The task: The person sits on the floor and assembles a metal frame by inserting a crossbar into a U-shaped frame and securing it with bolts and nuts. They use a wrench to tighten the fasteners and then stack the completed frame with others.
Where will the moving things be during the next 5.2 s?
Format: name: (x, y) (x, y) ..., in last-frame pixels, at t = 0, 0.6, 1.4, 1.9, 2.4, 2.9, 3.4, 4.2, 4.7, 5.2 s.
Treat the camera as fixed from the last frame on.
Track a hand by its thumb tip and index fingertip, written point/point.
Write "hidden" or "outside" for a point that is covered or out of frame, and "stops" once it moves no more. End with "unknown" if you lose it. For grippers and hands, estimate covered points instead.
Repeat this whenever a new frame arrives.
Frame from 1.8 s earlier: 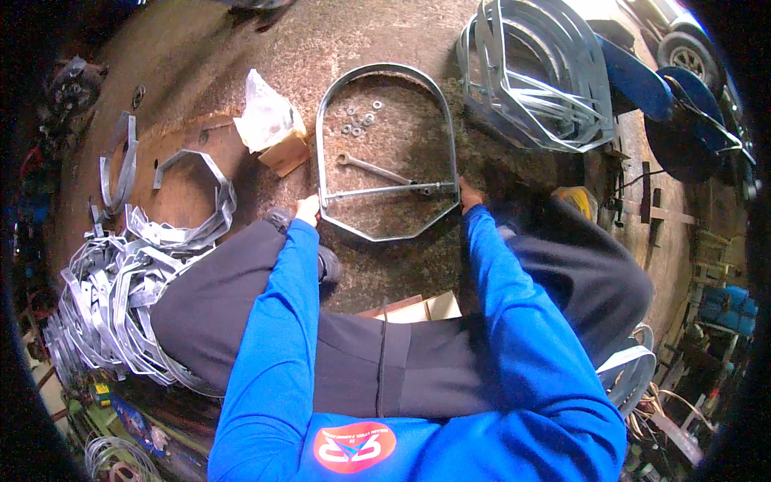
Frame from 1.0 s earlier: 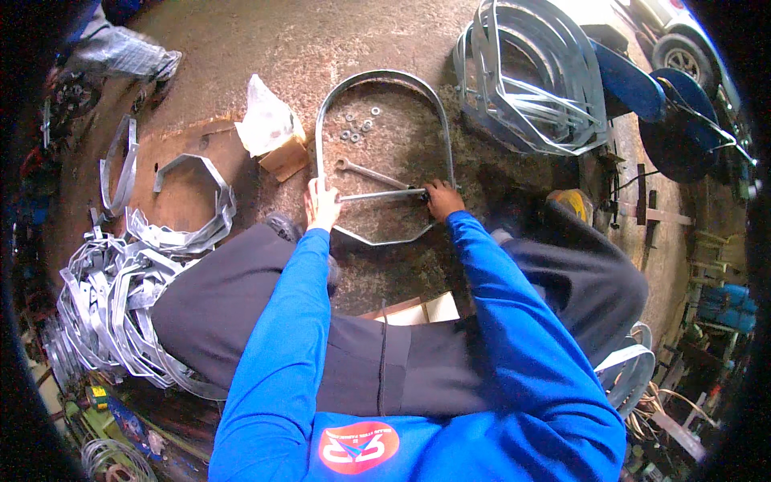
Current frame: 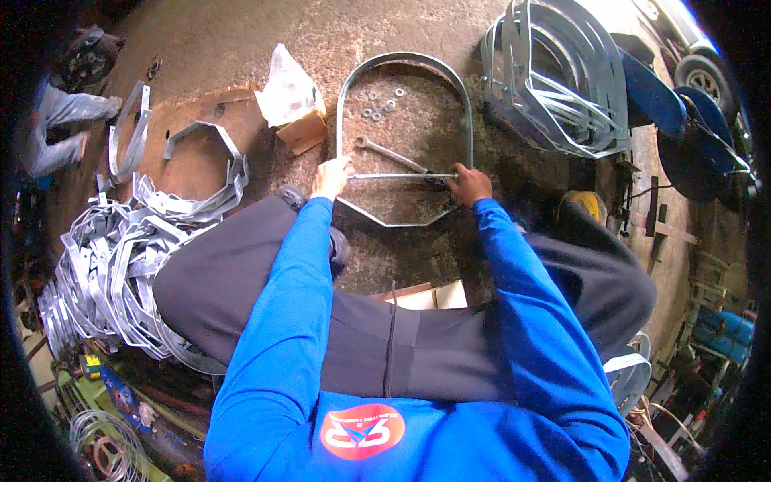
right hand: (449, 182)/(456, 170) (454, 188)/(459, 164) (453, 187)/(459, 174) (459, 191)/(464, 175) (463, 187)/(465, 172) (470, 181)/(470, 176) (463, 175)/(464, 176) stops

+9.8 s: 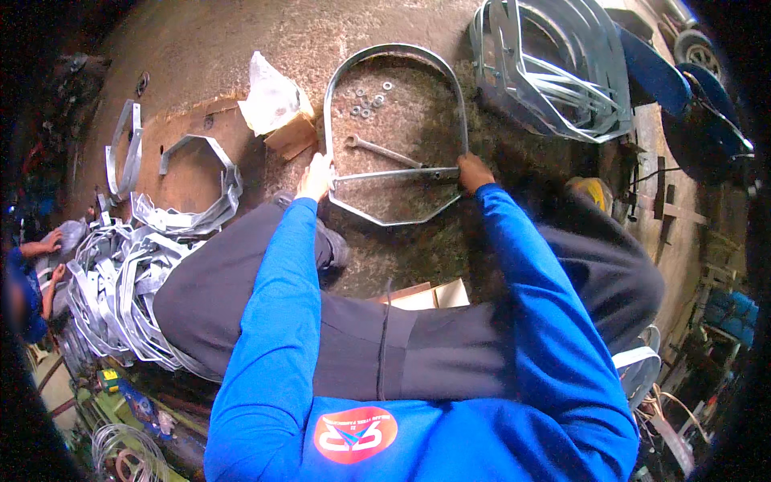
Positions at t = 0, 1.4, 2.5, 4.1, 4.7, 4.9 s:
left hand: (333, 170)/(333, 166) (340, 175)/(339, 178) (335, 181)/(334, 181) (323, 172)/(323, 182) (322, 181)/(323, 193) (325, 181)/(330, 193)
right hand: (463, 167)/(461, 164) (468, 169)/(470, 171) (459, 168)/(461, 169) (468, 166)/(474, 169) (398, 164)/(405, 154) (404, 163)/(411, 153)

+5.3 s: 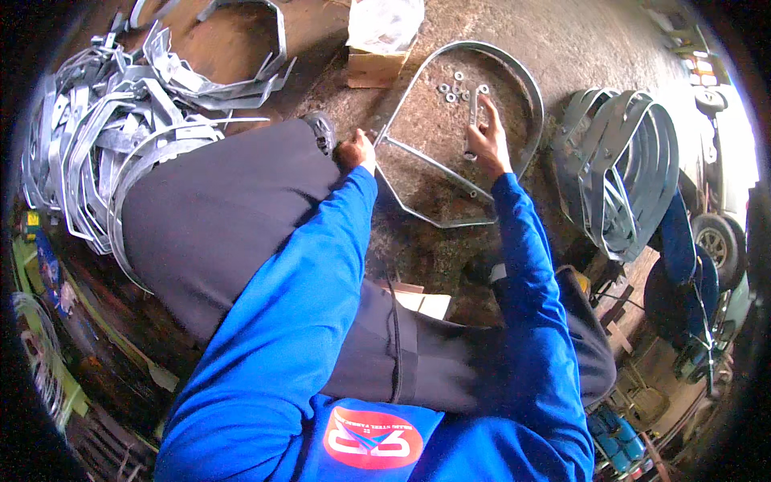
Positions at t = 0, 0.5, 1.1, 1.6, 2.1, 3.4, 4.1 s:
steel combination wrench: (473, 120) (438, 136) (389, 173) (409, 130) (423, 108) (381, 174) (401, 131)
left hand: (359, 127)/(357, 138) (376, 129)/(371, 134) stops
right hand: (472, 127)/(483, 102) (433, 136)/(432, 135) (389, 189)/(382, 170) (404, 127)/(404, 127) (432, 95)/(426, 103) (385, 189)/(375, 172) (401, 132)/(401, 124)

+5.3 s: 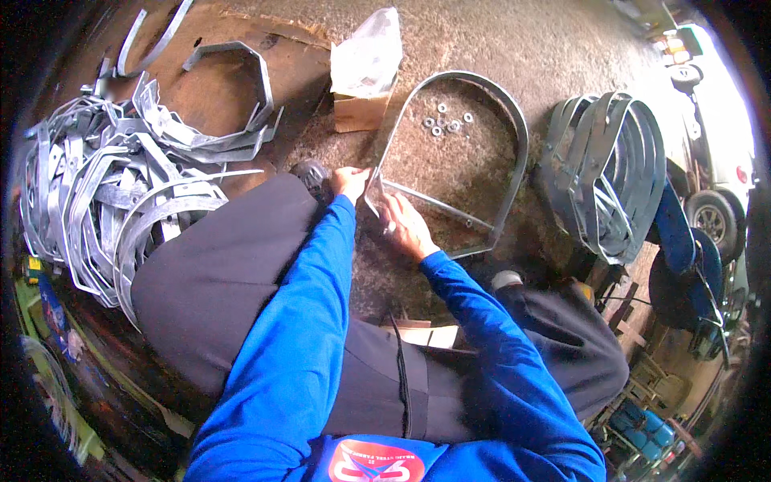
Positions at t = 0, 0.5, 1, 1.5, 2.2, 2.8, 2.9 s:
steel combination wrench: (384, 204) (387, 188) (427, 130) (393, 124) (386, 138) (386, 129) (396, 128)
left hand: (370, 170)/(362, 175) (369, 172)/(362, 178) (378, 184)/(371, 178) (414, 199)/(409, 189) (414, 200)/(410, 194) (409, 202)/(411, 194) (407, 202)/(408, 194)
right hand: (386, 214)/(385, 196) (383, 197)/(380, 183) (433, 122)/(425, 130) (391, 128)/(392, 126) (385, 132)/(389, 134) stops

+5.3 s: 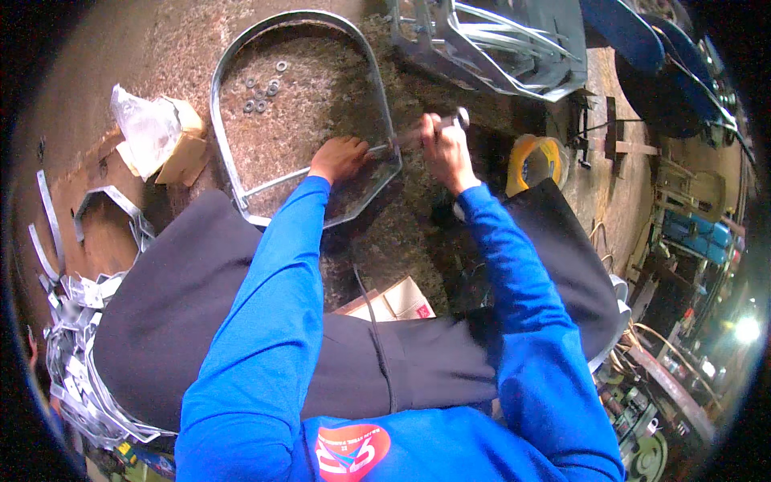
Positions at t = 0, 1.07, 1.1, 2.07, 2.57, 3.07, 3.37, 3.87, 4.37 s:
steel combination wrench: (431, 130) (421, 172) (422, 173) (415, 125) (410, 92) (424, 130) (399, 91) (408, 90) (429, 140)
right hand: (420, 132)/(423, 131) (418, 169)/(416, 163) (419, 169)/(417, 163) (408, 121)/(414, 128) (403, 80)/(403, 84) (413, 128)/(412, 130) (384, 92)/(395, 102) (397, 89)/(411, 96) (421, 130)/(423, 136)

